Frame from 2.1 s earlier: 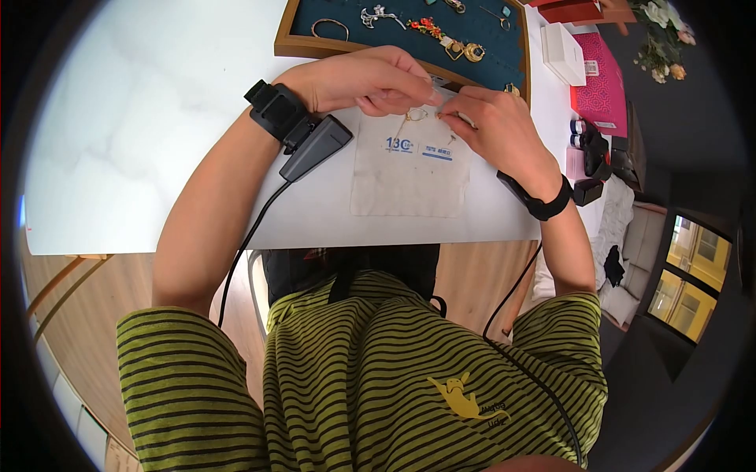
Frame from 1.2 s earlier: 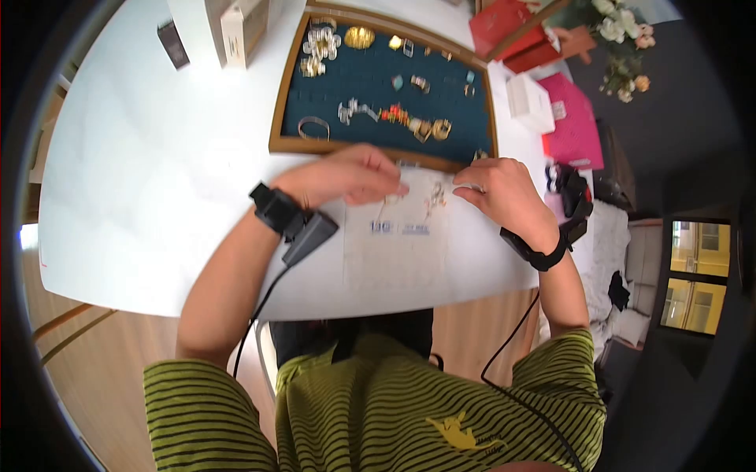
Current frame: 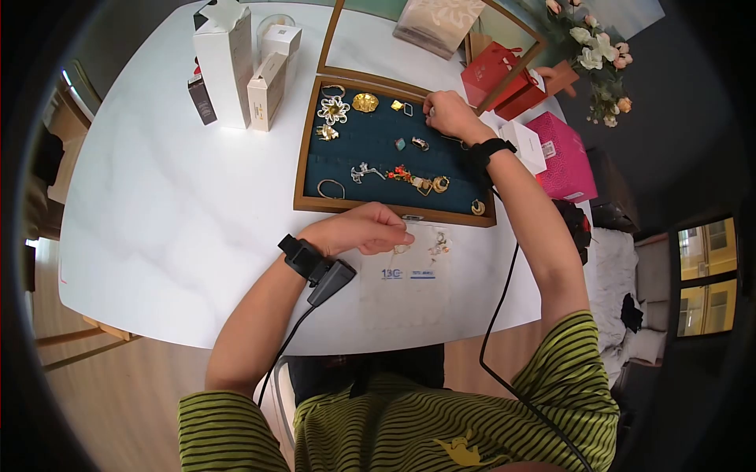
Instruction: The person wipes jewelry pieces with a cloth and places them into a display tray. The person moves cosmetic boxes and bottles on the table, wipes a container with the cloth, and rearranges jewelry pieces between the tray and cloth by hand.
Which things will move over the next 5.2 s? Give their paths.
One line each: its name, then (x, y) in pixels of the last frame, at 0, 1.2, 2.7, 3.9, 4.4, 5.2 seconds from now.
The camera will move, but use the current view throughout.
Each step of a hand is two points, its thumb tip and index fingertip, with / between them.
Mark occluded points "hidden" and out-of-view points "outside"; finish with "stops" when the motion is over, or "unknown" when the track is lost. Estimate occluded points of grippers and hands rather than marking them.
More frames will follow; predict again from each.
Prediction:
small white tube: hidden (470, 261) (461, 239) (466, 239) (462, 246) (455, 256)
small gold stud earring: (429, 113) (454, 261) hidden hidden hidden hidden
left hand: (413, 239)/(377, 242) (407, 232)/(380, 240) (437, 129)/(436, 127) (451, 112)/(450, 109) (479, 190)/(479, 182) (427, 231)/(431, 227)
right hand: (432, 118)/(429, 113) (455, 263)/(457, 259) (462, 265)/(461, 268) (464, 264)/(462, 265) (452, 259)/(455, 259) (447, 264)/(449, 256)

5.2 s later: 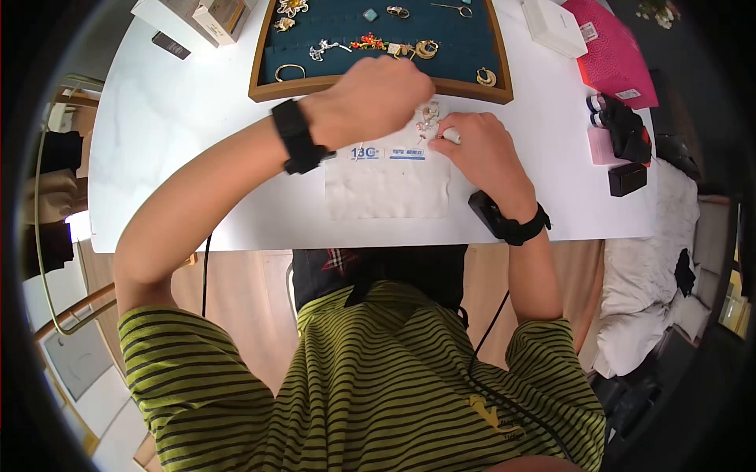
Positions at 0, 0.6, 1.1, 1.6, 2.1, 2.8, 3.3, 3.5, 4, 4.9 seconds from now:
gold hoop earring with long bar pendant: (371, 120) (370, 114) (349, 117) (343, 116) (339, 110) (339, 106) (344, 112) (346, 114) stops
thin gold bangle: (289, 73) (289, 73) (289, 73) (289, 73) (289, 73) (289, 73) (289, 73) (289, 73) (289, 73) (310, 83)
small white tube: (451, 136) (452, 136) (451, 136) (451, 135) (451, 135) (450, 135) (450, 136) (450, 137) (451, 136) (470, 187)
left hand: (401, 103)/(408, 99) (355, 120)/(354, 114) (338, 111)/(335, 117) (338, 116)/(333, 121) (330, 103)/(315, 113) (336, 123)/(321, 122) (331, 127)/(320, 125) (332, 129)/(322, 130) (321, 119)/(317, 115) (297, 79)/(289, 77)

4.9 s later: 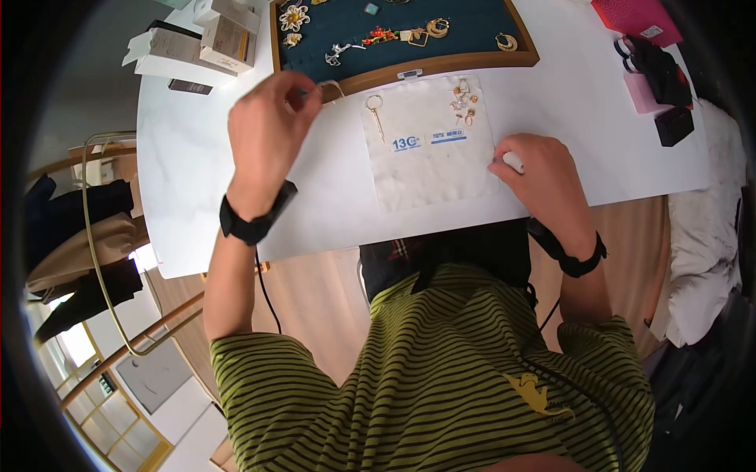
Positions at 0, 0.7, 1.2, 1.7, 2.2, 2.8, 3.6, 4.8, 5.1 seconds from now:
thin gold bangle: (327, 92) (395, 91) (402, 101) (399, 104) (398, 102) (400, 103) (400, 100) (414, 94) (414, 94)
small white tube: (513, 160) (435, 60) (433, 81) (427, 88) (425, 89) (424, 103) hidden (459, 40) (467, 35)
left hand: (313, 92)/(306, 92) (381, 95)/(378, 89) (383, 117)/(384, 108) (378, 130)/(378, 125) (377, 124)/(378, 119) (378, 121)/(378, 124) (378, 112)/(384, 114) (305, 43)/(301, 25) (343, 58)/(338, 49)
right hand: (499, 164)/(507, 158) (406, 78)/(416, 82) (415, 90)/(422, 91) (414, 93)/(421, 92) (417, 89)/(432, 93) (422, 113)/(416, 102) (420, 116)/(403, 99) (422, 33)/(432, 39) (431, 24)/(440, 32)

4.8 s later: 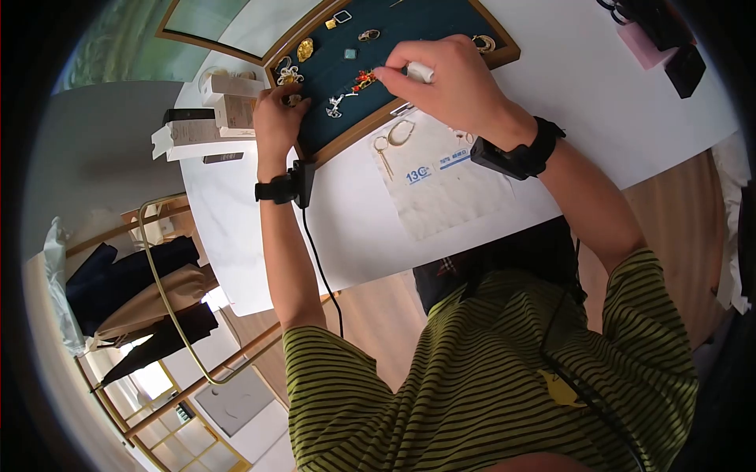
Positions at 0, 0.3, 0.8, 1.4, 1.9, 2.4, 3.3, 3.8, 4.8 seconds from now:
silver flower-stem brooch: (338, 104) (344, 107) (335, 101) (393, 150) (399, 157) (405, 158) stops
red and orange floral brooch: (364, 79) (364, 79) (364, 79) (364, 79) (364, 79) (364, 79) (363, 77) (365, 105) (403, 199)
small white tube: (419, 72) (424, 64) (427, 55) (425, 56) (426, 59) (427, 60) (426, 56) (426, 56) hidden
left hand: (305, 101)/(296, 86) (340, 108)/(333, 101) (332, 107)/(324, 105) (399, 158)/(394, 149) (404, 159)/(396, 148) (352, 121)/(351, 114) (363, 89)/(358, 72) (363, 119)/(350, 101) (389, 202)/(407, 190)
right hand: (382, 79)/(396, 80) (385, 69)/(400, 71) (389, 54)/(394, 50) (390, 60)/(394, 52) (397, 59)/(399, 55) (391, 64)/(393, 56) (392, 60)/(394, 53) (398, 57)/(403, 53) (398, 59)/(403, 59)

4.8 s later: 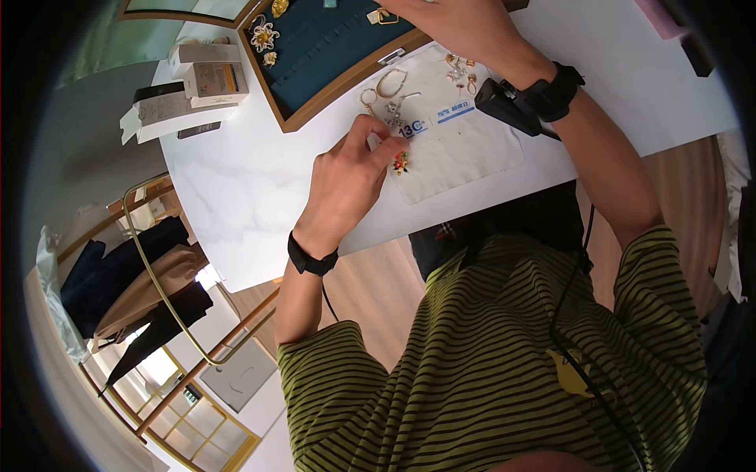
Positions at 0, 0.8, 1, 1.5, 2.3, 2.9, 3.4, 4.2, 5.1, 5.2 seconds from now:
gold square earring: (382, 17) (382, 17) (382, 17) (379, 10) (387, 74) (420, 143) (419, 140) (423, 130) (417, 129) (413, 128)
left hand: (379, 161)/(399, 147) (317, 45)/(320, 24) (361, 22)/(358, 4) (374, 16)/(362, 4) (370, 78)/(366, 63) (407, 148)/(408, 138) (402, 136)/(404, 127) (401, 123)/(406, 118) (410, 139)/(403, 126) (407, 136)/(401, 122)

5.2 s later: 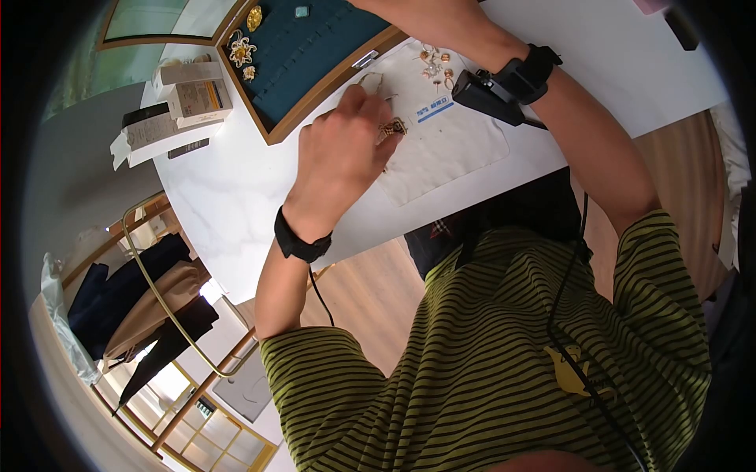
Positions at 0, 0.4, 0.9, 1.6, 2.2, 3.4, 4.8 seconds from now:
large gold and white flower brooch: (242, 50) (242, 50) (241, 53) (238, 46) (230, 52) (413, 134) (411, 89)
left hand: (387, 138)/(380, 124) (264, 54)/(263, 49) (245, 63)/(237, 52) (238, 54)/(224, 49) (236, 46)/(229, 46) (398, 154)/(405, 130) (404, 112)/(395, 86)

